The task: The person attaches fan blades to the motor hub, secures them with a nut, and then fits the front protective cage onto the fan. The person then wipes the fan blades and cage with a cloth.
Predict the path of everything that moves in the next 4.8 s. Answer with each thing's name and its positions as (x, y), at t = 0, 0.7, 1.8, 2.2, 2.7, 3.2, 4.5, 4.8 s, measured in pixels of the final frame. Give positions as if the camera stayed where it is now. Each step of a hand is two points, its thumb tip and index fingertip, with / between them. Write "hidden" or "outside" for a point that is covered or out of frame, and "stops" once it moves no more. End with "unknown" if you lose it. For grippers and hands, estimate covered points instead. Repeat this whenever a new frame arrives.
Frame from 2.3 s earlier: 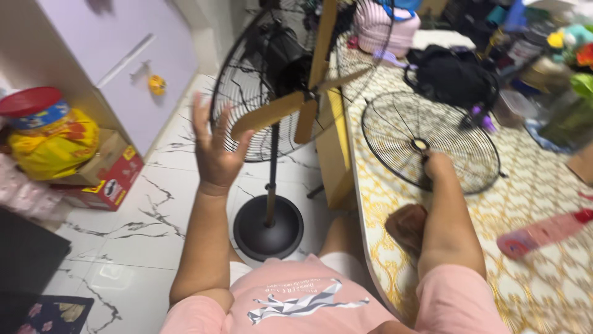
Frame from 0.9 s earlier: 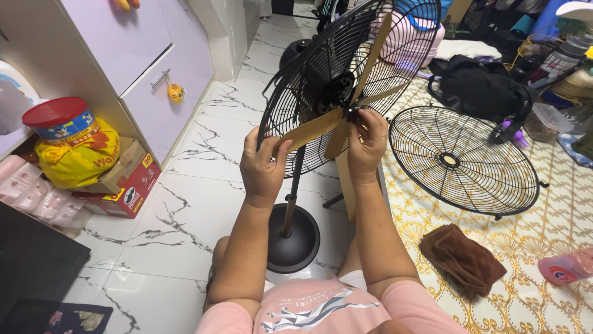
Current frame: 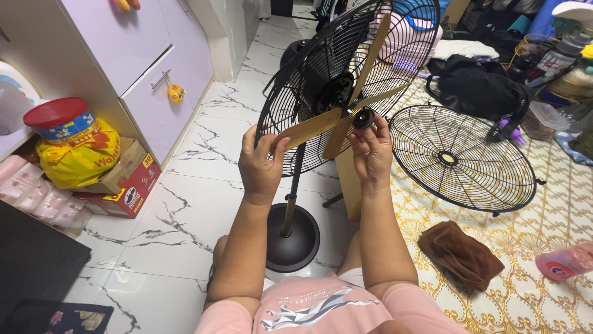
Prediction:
black round blade nut: (363, 118) (349, 113) stops
right hand: (367, 129)/(373, 116) (347, 123)/(357, 109) (344, 122)/(350, 107) (342, 118)/(362, 101) (344, 123)/(353, 108) (345, 116)/(359, 104) (344, 118)/(350, 115) (344, 118)/(355, 110)

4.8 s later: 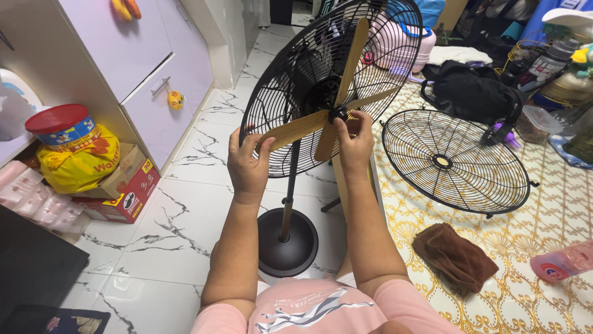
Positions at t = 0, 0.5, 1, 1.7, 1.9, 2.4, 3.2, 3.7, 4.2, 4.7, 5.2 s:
brown cloth: (454, 259) (454, 259) (454, 259) (454, 259) (454, 259) (454, 259) (454, 259) (454, 259) (454, 259) (446, 232) (383, 117)
wood-colored fan blades: (329, 116) (330, 116) (329, 116) (329, 115) (329, 115) (329, 116) (328, 115) (330, 115) (332, 114) (344, 117) (324, 116)
left hand: (273, 138)/(262, 137) (273, 138)/(262, 136) (273, 138)/(262, 136) (273, 138)/(262, 136) (273, 138)/(262, 136) (272, 137)/(262, 136) (271, 136)/(261, 136) (272, 136)/(262, 137) (275, 136)/(263, 131) (295, 161)/(291, 157) (321, 129)/(324, 120)
right hand: (336, 119)/(347, 112) (337, 118)/(344, 115) (334, 122)/(343, 116) (338, 116)/(348, 114) (331, 120)/(343, 113) (333, 122)/(339, 118) (331, 118)/(345, 112) (332, 116)/(344, 113) (403, 197)/(403, 174) (433, 222)/(425, 205) (348, 117)/(356, 97)

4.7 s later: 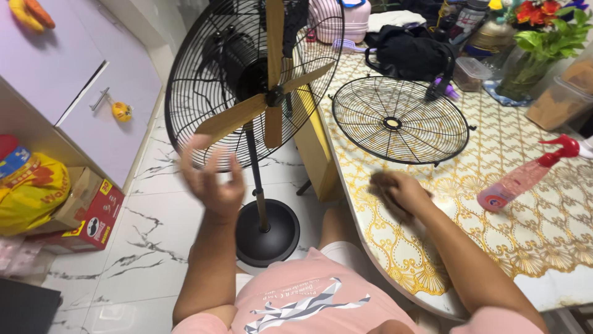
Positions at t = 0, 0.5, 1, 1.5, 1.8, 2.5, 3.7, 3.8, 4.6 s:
brown cloth: (389, 193) (258, 84) (276, 89) (258, 105) (256, 106) (255, 106) (265, 124) (264, 114) (385, 165)
wood-colored fan blades: (269, 99) (262, 103) (260, 98) (257, 100) (258, 99) (251, 101) (251, 103) (251, 103) (260, 101)
black pedestal fan: (256, 79) (256, 79) (256, 79) (249, 80) (248, 78) (247, 78) (243, 80) (242, 80) (251, 73)
left hand: (231, 151)/(222, 148) (262, 117)/(265, 107) (246, 105)/(258, 103) (248, 103)/(265, 105) (246, 105)/(263, 107) (243, 105)/(264, 107) (236, 107)/(257, 107) (236, 108)/(259, 107) (248, 126)/(267, 123)
right hand: (389, 188)/(380, 173) (282, 100)/(283, 79) (294, 93)/(300, 84) (276, 112)/(281, 101) (283, 121)/(284, 99) (266, 110)/(270, 95) (268, 128)/(271, 116) (269, 121)/(275, 103) (370, 152)/(367, 143)

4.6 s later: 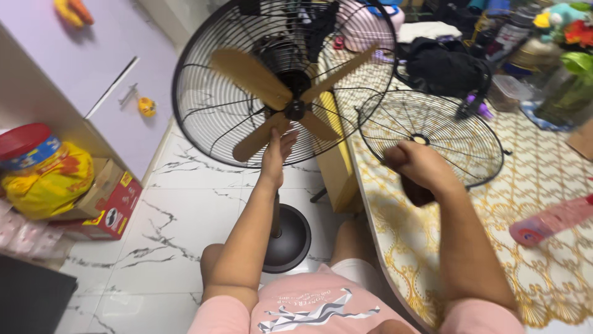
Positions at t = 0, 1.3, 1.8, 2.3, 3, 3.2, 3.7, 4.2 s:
black wire front fan cage: (421, 140) (432, 133) (496, 96) (505, 117) outside outside (533, 49) (367, 104)
brown cloth: (412, 181) (450, 239) stops
left hand: (272, 131)/(290, 128) (307, 157)/(320, 162) (325, 155)/(336, 159) (364, 142)/(363, 133) (422, 118)/(408, 100) (417, 109)/(399, 89) (352, 118)/(372, 129) (210, 98)/(219, 109)
right hand: (396, 165)/(393, 156) (427, 155)/(432, 153) (561, 141)/(572, 146) outside outside outside (545, 148)/(535, 133) (506, 134)/(479, 116)

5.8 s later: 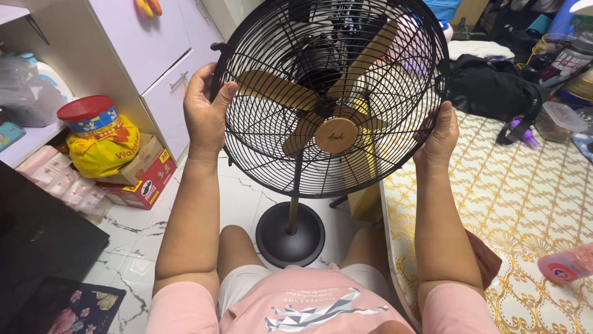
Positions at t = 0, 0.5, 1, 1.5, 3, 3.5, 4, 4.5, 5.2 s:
left hand: (235, 84)/(223, 65) (236, 87)/(223, 66) (237, 86)/(223, 65) (235, 84)/(222, 63) (246, 94)/(216, 66) (243, 96)/(217, 73) (247, 98)/(208, 67) (252, 99)/(218, 68) (247, 98)/(215, 68)
right hand: (449, 103)/(436, 109) (449, 105)/(434, 111) (447, 103)/(433, 111) (446, 102)/(433, 110) (438, 104)/(425, 110) (437, 102)/(424, 108) (435, 100)/(425, 97) (437, 98)/(431, 95) (443, 80)/(441, 65)

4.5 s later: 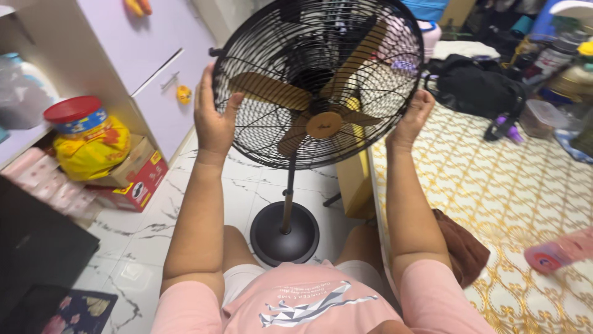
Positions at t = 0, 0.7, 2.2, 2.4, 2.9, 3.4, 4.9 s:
left hand: (242, 94)/(209, 64) (238, 93)/(206, 63) (230, 121)/(213, 96) (221, 141)/(216, 127) (229, 149)/(228, 143) (228, 149)/(227, 144) (209, 60)/(211, 45)
right hand: (422, 94)/(417, 91) (428, 75)/(426, 62) (377, 133)/(374, 128) (378, 134)/(377, 128) (376, 135)/(376, 128) (377, 135)/(376, 129) (405, 123)/(398, 117)

